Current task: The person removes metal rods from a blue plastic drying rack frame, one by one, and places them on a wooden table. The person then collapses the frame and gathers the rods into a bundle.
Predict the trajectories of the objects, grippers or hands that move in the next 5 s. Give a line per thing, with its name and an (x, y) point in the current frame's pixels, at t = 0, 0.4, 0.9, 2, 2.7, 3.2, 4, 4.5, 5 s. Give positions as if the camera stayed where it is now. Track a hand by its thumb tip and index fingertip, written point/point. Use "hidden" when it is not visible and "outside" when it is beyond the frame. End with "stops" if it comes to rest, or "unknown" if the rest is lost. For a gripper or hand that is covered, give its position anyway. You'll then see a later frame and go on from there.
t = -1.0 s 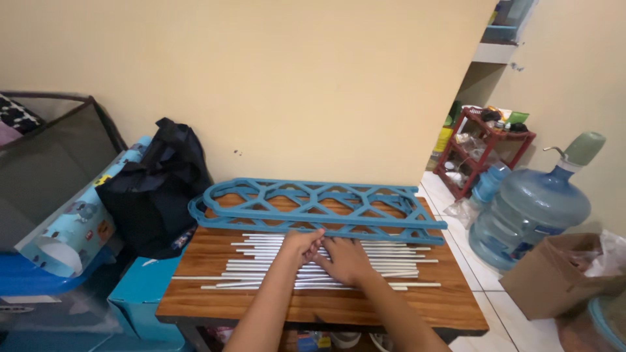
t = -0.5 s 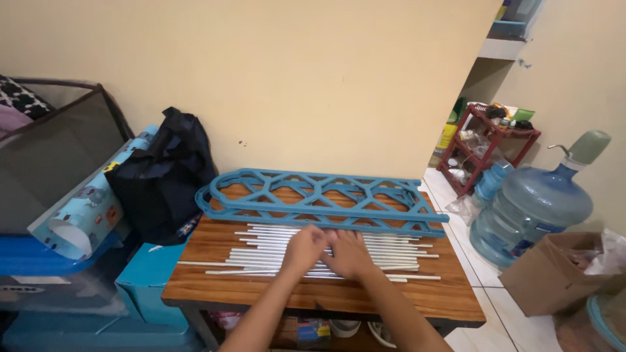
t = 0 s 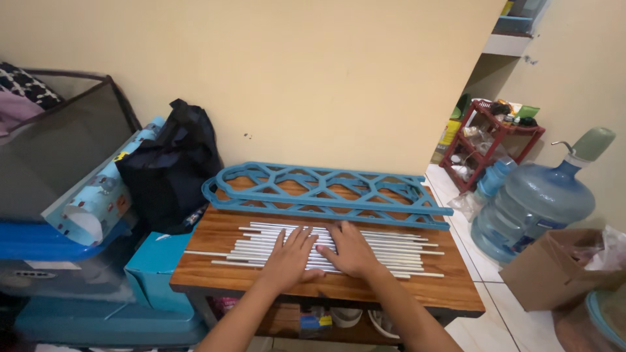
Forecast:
bundle of silver metal rods: (323, 250) (320, 255) (321, 256) (323, 253) (337, 210) (449, 252) (568, 333) outside outside
left hand: (322, 276)/(314, 236) (320, 279)/(314, 231) (313, 273)/(316, 238) (313, 263)/(319, 239) (336, 184)/(335, 188) (453, 228)/(450, 229) (557, 303)/(554, 309) (548, 331)/(549, 338) outside
right hand: (319, 248)/(328, 227) (331, 278)/(324, 231) (334, 277)/(323, 238) (332, 264)/(331, 245) (337, 226)/(340, 196) (444, 268)/(455, 238) (573, 349)/(585, 308) outside/(621, 339) outside

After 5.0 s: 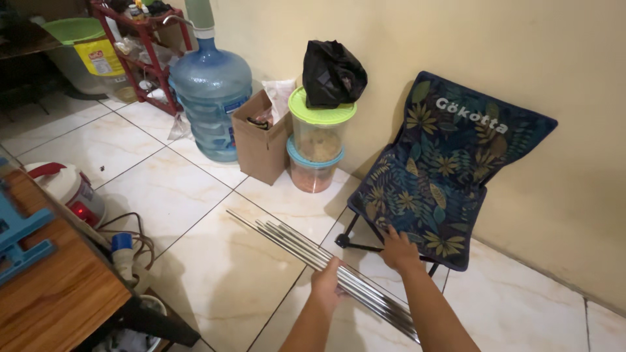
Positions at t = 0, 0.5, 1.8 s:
bundle of silver metal rods: (335, 275) (349, 298) (366, 296)
dark leaf-patterned folding chair: (436, 178) (440, 195) (423, 254)
left hand: (339, 259)/(343, 264) (359, 285)/(363, 291) (370, 277)/(373, 286)
right hand: (381, 252)/(385, 233) (400, 250)/(395, 248) (372, 290)/(369, 288)

